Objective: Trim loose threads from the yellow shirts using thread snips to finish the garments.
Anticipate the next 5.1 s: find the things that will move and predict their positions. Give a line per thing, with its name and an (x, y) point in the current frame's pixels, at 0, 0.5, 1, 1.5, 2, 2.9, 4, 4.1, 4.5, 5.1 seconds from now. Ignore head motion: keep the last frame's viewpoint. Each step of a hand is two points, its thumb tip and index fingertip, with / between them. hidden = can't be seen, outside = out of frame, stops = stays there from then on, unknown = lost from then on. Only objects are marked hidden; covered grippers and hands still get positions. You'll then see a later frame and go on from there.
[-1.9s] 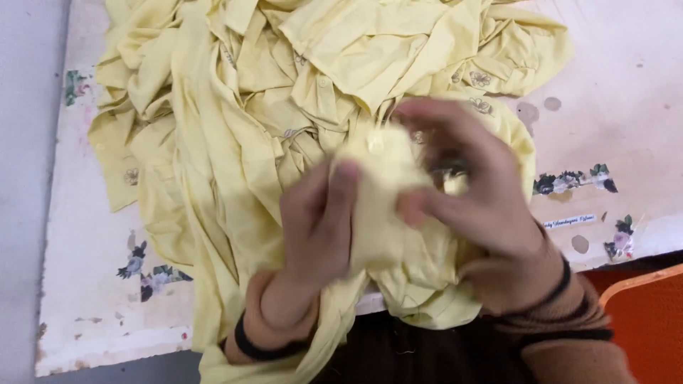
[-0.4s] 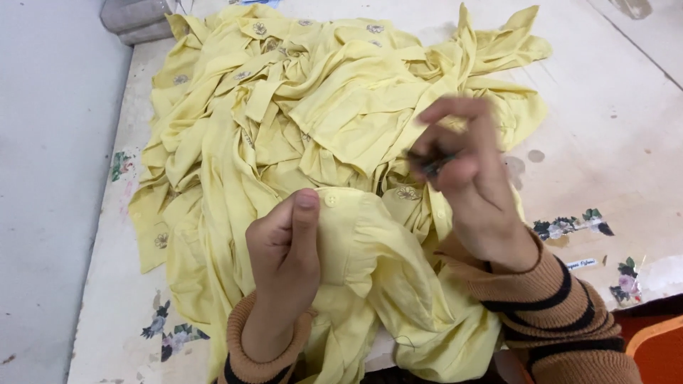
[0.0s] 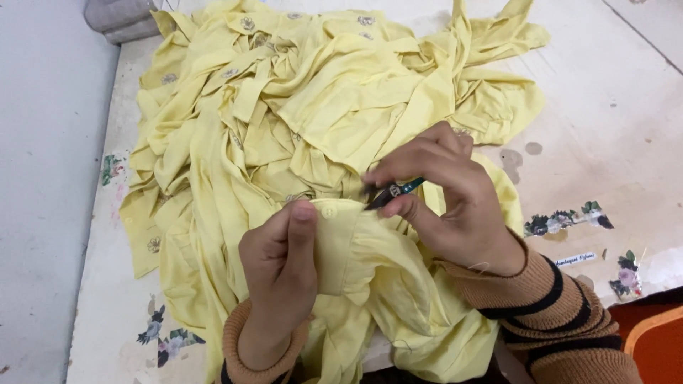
thread snips: (392, 193) (410, 193) (456, 258) (453, 301) (448, 340) (457, 343) (553, 345) (502, 320) (442, 270) (433, 276)
yellow shirt: (374, 261) (374, 268) (380, 273) (377, 287) (375, 295) (375, 294) (385, 294) (388, 304) (383, 315) (380, 318)
left hand: (300, 209)/(293, 258) (321, 211)/(323, 256) (321, 210)/(310, 257) (362, 224)/(322, 276) (355, 242)/(362, 276) (347, 258)/(358, 243) (360, 251)/(356, 231) (362, 263)/(364, 243) (360, 267)/(365, 253) (369, 271)/(374, 256)
right hand: (374, 198)/(371, 187) (371, 214)/(384, 166) (389, 212)/(383, 212) (387, 237)/(378, 242) (406, 310)/(401, 297) (410, 321)/(401, 295) (440, 330)/(459, 339) (443, 265)/(439, 259) (400, 270)/(423, 284) (416, 291)/(398, 282)

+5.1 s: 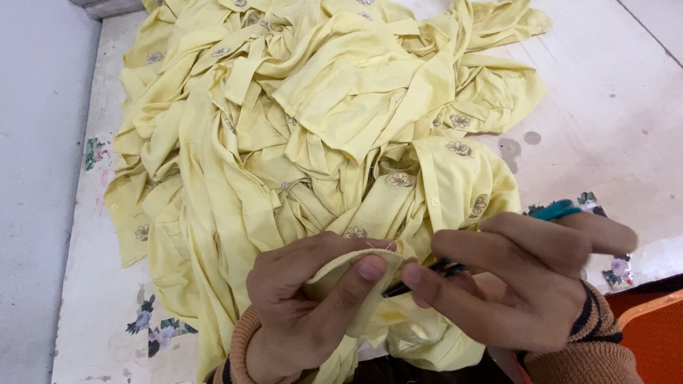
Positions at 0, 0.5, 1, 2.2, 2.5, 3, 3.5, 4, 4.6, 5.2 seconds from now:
thread snips: (446, 269) (509, 345) hidden (473, 282) (474, 260) (565, 237) (492, 302) (507, 306) (492, 308) (544, 291)
yellow shirt: (390, 311) (396, 301) (393, 295) (376, 266) (391, 273) (391, 260) (387, 276) (393, 298) (373, 300) (376, 278)
left hand: (378, 262)/(382, 247) (371, 253)/(328, 192) (341, 230)/(291, 173) (369, 294)/(351, 223) (369, 241)/(365, 267) (344, 228)/(356, 239) (329, 239)/(332, 273) (346, 230)/(346, 273) (365, 230)/(356, 265) (312, 216)/(314, 247)
right hand: (428, 284)/(408, 274) (422, 290)/(419, 276) (446, 372)/(428, 367) (469, 287)/(397, 241) (406, 227)/(393, 225) (509, 179)/(501, 191) (412, 251)/(415, 245) (404, 339)/(433, 256) (441, 264)/(413, 312) (497, 228)/(474, 227)

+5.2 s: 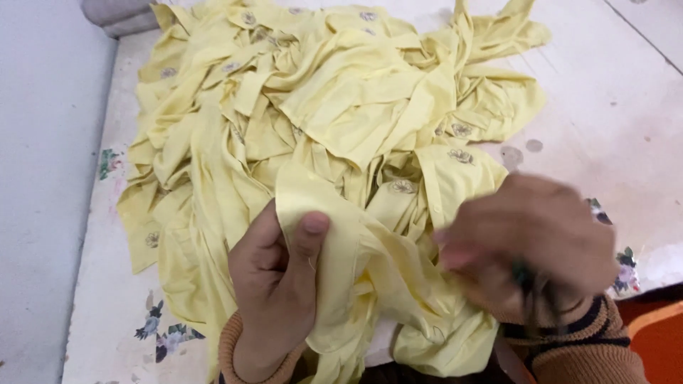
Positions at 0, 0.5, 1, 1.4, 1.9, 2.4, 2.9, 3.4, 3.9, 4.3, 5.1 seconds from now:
thread snips: (534, 288) (475, 330) (455, 308) (442, 253) (449, 218) (438, 216) (494, 182) (619, 256) (457, 243) (415, 228) (543, 315)
yellow shirt: (374, 277) (363, 273) (361, 273) (359, 269) (384, 272) (391, 272) (392, 259) (415, 277) (398, 286) (387, 293) (355, 275)
left hand: (313, 218)/(316, 248) (337, 221)/(339, 239) (339, 221)/(340, 230) (341, 218)/(334, 239) (378, 247)/(383, 242) (377, 244)/(377, 249) (365, 235)/(371, 232) (380, 250)/(349, 291) (396, 297)/(393, 218) (359, 247)/(333, 282) (277, 218)/(291, 260)
right hand: (489, 229)/(466, 228) (431, 343)/(405, 331) (367, 294)/(380, 256) (369, 257)/(386, 207) (426, 220)/(441, 193) (435, 215)/(423, 214) (487, 198)/(465, 158) (548, 269)/(609, 178) (392, 245)/(398, 218) (425, 212)/(418, 220) (459, 322)/(491, 270)

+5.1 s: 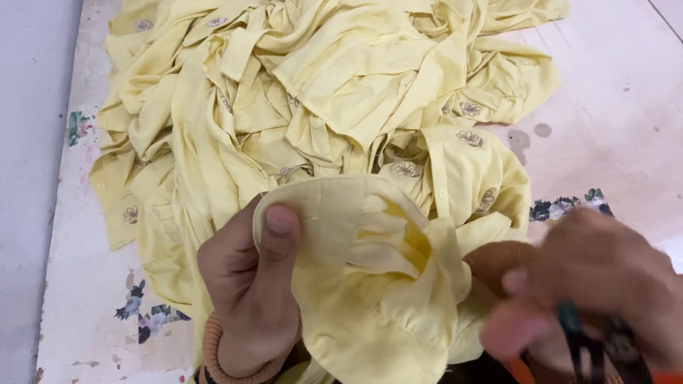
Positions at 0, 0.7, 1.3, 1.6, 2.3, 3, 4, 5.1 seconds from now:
thread snips: (598, 341) (459, 318) (543, 291) (486, 256) (483, 256) (474, 262) (514, 274) (462, 280)
yellow shirt: (374, 283) (344, 256) (408, 275) (399, 278) (402, 290) (399, 287) (409, 284) (400, 239)
left hand: (282, 213)/(295, 260) (266, 177)/(311, 193) (385, 255)/(393, 264) (373, 257)/(341, 318) (382, 268)/(346, 326) (380, 270)/(342, 328) (382, 253)/(346, 303) (385, 270)/(383, 250)
right hand: (489, 338)/(533, 283) (400, 299)/(381, 292) (466, 359)/(504, 314) (476, 288)/(461, 228) (457, 278)/(449, 258) (443, 264)/(464, 280) (453, 286)/(439, 264) (413, 279)/(391, 272)

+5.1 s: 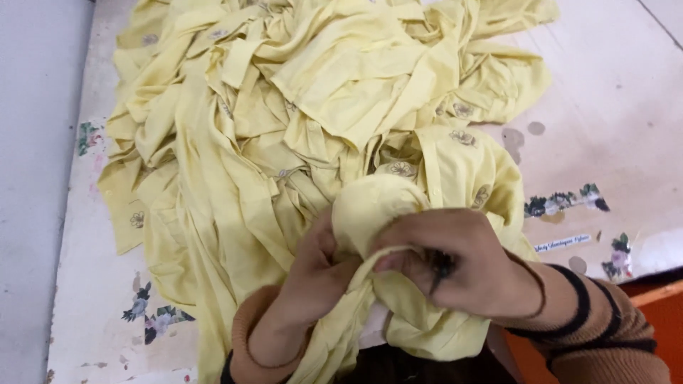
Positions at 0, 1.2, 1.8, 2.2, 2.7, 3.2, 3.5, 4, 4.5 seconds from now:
thread snips: (441, 265) (443, 290) (463, 296) (464, 316) (468, 262) (440, 239) (462, 288) (419, 325) (479, 286)
yellow shirt: (384, 229) (388, 291) (402, 294) (397, 290) (391, 286) (384, 289) (365, 268) (357, 265) (381, 276)
left hand: (372, 260)/(369, 240) (369, 248)/(375, 241) (385, 257)/(393, 251) (375, 247)/(384, 254) (361, 246)/(362, 258) (359, 250)/(360, 265) (332, 220)/(334, 251) (339, 216)/(330, 247) (360, 240)/(364, 244)
right hand: (396, 265)/(374, 258) (411, 247)/(401, 224) (431, 247)/(433, 240) (409, 264)/(412, 250) (476, 305)/(440, 255) (418, 269)/(413, 237) (389, 319)/(389, 290) (388, 324)/(384, 316) (413, 245)/(411, 228)

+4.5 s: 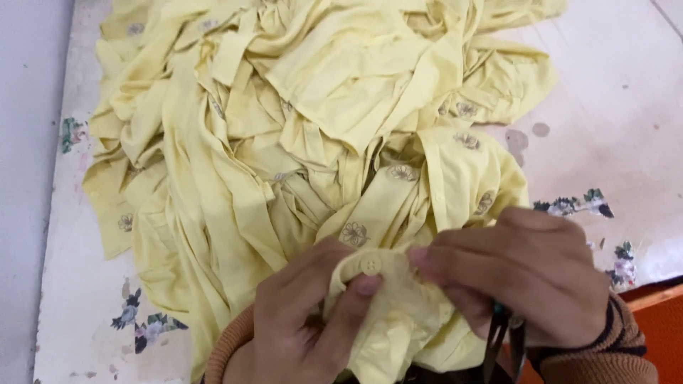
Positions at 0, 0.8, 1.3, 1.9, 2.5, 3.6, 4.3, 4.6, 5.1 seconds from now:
thread snips: (506, 331) (542, 346) (428, 336) (459, 378) outside (410, 353) (396, 287) (445, 258) (415, 311)
yellow shirt: (395, 315) (399, 340) outside outside (352, 313) (345, 349) (351, 328) (360, 322) (375, 340)
left hand: (373, 277)/(375, 276) (374, 309)/(374, 305) outside (380, 305)/(385, 257) (304, 248)/(321, 251) (331, 293)/(330, 280) (324, 355)/(316, 261) (287, 266)/(310, 271) (347, 289)/(355, 279)
right hand: (429, 277)/(427, 260) (454, 307)/(475, 277) (447, 315)/(430, 316) outside/(384, 353) (379, 353)/(357, 348) (351, 320)/(352, 318) (363, 251)/(362, 247) (354, 249)/(377, 245) (374, 265)/(367, 279)

